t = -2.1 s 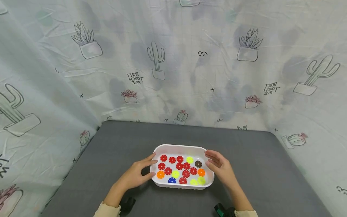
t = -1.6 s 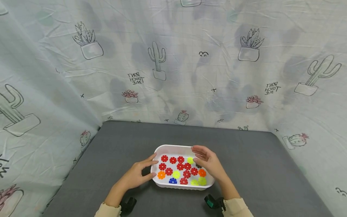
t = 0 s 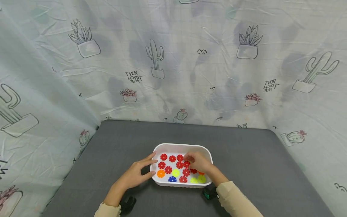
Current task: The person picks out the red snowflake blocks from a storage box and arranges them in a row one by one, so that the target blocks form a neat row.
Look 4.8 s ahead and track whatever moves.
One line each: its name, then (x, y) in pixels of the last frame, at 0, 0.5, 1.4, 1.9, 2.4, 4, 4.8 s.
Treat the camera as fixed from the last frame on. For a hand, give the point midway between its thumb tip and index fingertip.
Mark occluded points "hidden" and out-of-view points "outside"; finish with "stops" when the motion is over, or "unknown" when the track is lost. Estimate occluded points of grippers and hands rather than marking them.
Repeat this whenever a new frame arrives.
red snowflake block: (187, 164) (187, 163) (187, 161) (185, 159) (186, 155) (212, 144) (218, 146)
right hand: (184, 165) (184, 165) (183, 165) (183, 160) (183, 156) (211, 146) unknown

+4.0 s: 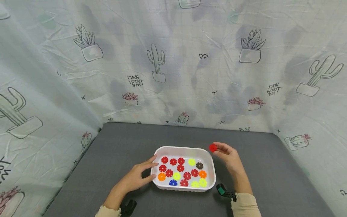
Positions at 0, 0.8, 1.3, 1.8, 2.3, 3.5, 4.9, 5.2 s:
red snowflake block: (213, 148) (219, 149) (222, 150) stops

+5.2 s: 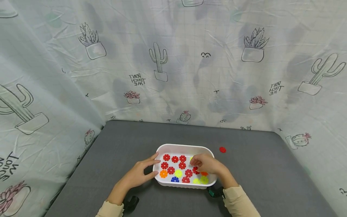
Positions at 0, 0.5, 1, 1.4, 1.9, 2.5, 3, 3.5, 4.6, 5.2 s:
red snowflake block: (196, 171) (196, 171) (195, 171) (195, 171) (193, 170) (196, 166) (202, 163) (218, 154) (231, 150) (230, 150)
right hand: (193, 170) (193, 172) (192, 174) (192, 174) (192, 174) (194, 167) (202, 162) (219, 153) (232, 149) (231, 148)

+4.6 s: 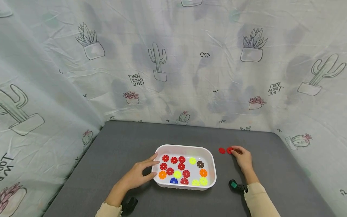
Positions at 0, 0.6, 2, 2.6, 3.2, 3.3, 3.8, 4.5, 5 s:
red snowflake block: (187, 174) (187, 174) (187, 174) (187, 174) (187, 174) (187, 174) (187, 174) (186, 170) (185, 166)
right hand: (231, 150) (230, 148) (184, 162) (184, 174) (185, 176) (185, 176) (184, 178) (184, 173) (183, 169)

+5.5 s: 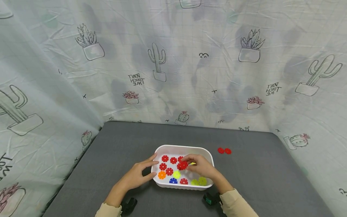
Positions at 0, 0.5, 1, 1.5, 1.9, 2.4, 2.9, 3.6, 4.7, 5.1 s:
red snowflake block: (183, 165) (200, 150) (222, 149) (234, 150) stops
right hand: (182, 166) (199, 152) (223, 150) (235, 151) (236, 151) (237, 151) (238, 151) (217, 151) (180, 173) (181, 180)

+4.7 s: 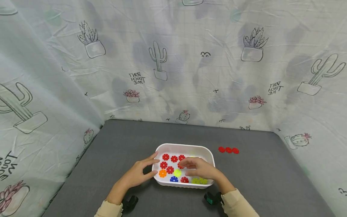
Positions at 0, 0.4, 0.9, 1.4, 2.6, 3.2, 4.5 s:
red snowflake block: (184, 180) (184, 180) (184, 180) (184, 180) (185, 177) (185, 175) (194, 156)
right hand: (181, 171) (181, 178) (182, 180) (182, 181) (182, 180) (182, 176) (193, 158)

